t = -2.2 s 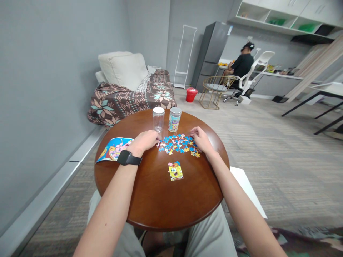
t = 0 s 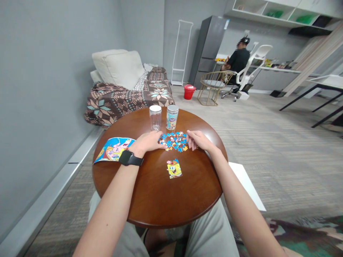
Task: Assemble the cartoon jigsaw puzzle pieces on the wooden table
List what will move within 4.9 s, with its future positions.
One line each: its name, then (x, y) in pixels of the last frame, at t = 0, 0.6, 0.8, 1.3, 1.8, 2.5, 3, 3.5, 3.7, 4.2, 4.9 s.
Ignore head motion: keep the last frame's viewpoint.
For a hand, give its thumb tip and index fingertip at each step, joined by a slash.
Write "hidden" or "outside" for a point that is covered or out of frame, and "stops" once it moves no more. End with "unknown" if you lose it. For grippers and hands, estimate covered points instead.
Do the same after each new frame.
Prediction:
left hand: (166, 148)/(163, 138) (166, 145)/(162, 140) (166, 145)/(162, 139) (166, 145)/(163, 139) (166, 145)/(163, 139) (161, 141)/(160, 140) (163, 146)/(163, 145) (162, 146)/(163, 145) (162, 146)/(163, 146) (164, 143)/(167, 144) (163, 142)/(163, 144)
right hand: (186, 131)/(188, 142) (185, 142)/(185, 144) (184, 149)/(182, 146) (190, 144)/(183, 144) (183, 149)/(182, 143) (186, 141)/(183, 142) stops

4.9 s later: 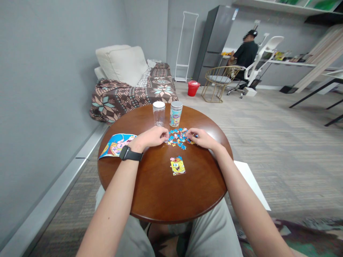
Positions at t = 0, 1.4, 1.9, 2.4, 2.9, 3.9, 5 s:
pink jigsaw piece: hidden (159, 140) (159, 141) (164, 139) (172, 141) (170, 157) (171, 159)
left hand: (166, 138)/(166, 141) (156, 134)/(156, 136) (159, 143)/(156, 139) (162, 142)/(162, 141) (171, 144)/(169, 144) (162, 144)/(158, 142) (162, 144)/(158, 142)
right hand: (189, 137)/(186, 138) (206, 132)/(203, 127) (206, 128)/(203, 126) (191, 127)/(190, 127) (172, 141)/(173, 142) (170, 155)/(169, 156) (169, 157)/(170, 158)

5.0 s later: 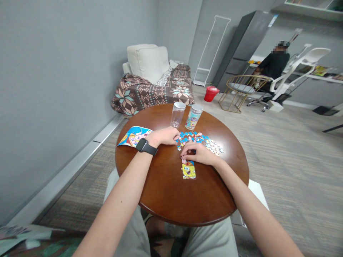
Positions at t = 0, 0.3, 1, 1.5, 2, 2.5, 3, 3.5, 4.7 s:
pink and white jigsaw piece: hidden hidden hidden (186, 151) (186, 151) (187, 154) (185, 158) stops
left hand: (176, 143)/(173, 141) (176, 144)/(173, 140) (176, 145)/(172, 142) (186, 171)/(187, 169) (185, 180)/(189, 169) stops
right hand: (182, 158)/(182, 158) (183, 156)/(183, 156) (184, 155)/(181, 157) (184, 156)/(181, 158) (186, 149)/(180, 147) (186, 152)/(186, 152) (186, 157)/(185, 158) stops

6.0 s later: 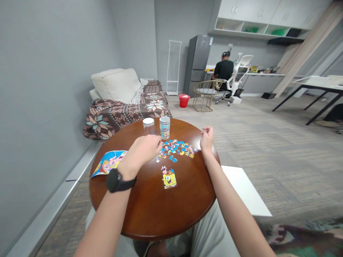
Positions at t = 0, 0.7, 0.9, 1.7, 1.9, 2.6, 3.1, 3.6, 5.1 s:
blue and pink jigsaw piece: (158, 160) (158, 160) (158, 160) (158, 161) (158, 161) (158, 160) (158, 158) (162, 159) (163, 164)
left hand: (160, 143)/(157, 149) (151, 149)/(152, 150) (151, 150)/(153, 150) (158, 162)/(156, 159) (158, 162)/(157, 160) (155, 163)/(155, 162) (155, 159)/(156, 159) (160, 161)/(159, 161) (162, 170)/(155, 167)
right hand: (205, 132)/(204, 130) (196, 134)/(195, 134) (191, 137)/(190, 136) (187, 139)/(186, 139) (181, 142)/(180, 142) (171, 148)/(170, 150) (171, 151)/(169, 151) (168, 155)/(167, 156) (163, 165)/(163, 164)

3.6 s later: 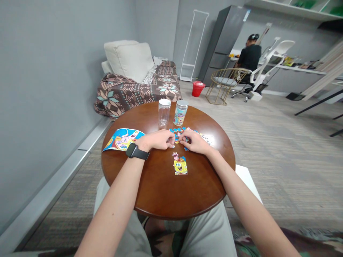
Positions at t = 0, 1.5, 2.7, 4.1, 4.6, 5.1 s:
left hand: (171, 147)/(170, 146) (173, 156)/(166, 152) (168, 141)/(162, 146) (171, 139)/(163, 142) (170, 139)/(163, 141) (167, 138)/(163, 137)
right hand: (181, 142)/(180, 142) (175, 151)/(174, 150) (214, 122)/(209, 127) (211, 127)/(208, 130) (209, 129)/(206, 131) (207, 129)/(204, 132)

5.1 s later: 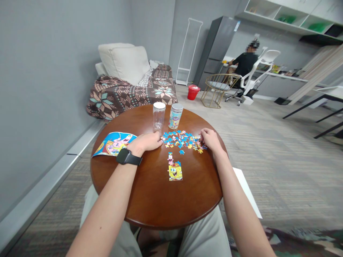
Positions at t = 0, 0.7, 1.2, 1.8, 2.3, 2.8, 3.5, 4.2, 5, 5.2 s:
left hand: (162, 142)/(158, 141) (160, 142)/(158, 141) (159, 143)/(158, 141) (159, 143)/(158, 141) (158, 142)/(157, 140) (159, 143)/(157, 142) (159, 142)/(158, 140) (164, 137)/(165, 134) (178, 143)/(181, 139) (178, 143)/(181, 138)
right hand: (202, 133)/(199, 136) (199, 133)/(197, 137) (195, 134)/(193, 138) (194, 134)/(192, 138) (196, 136)/(194, 133) (198, 139)/(194, 135) (200, 139)/(194, 134) (196, 137)/(193, 134) (186, 137)/(183, 137) (186, 138)/(183, 137)

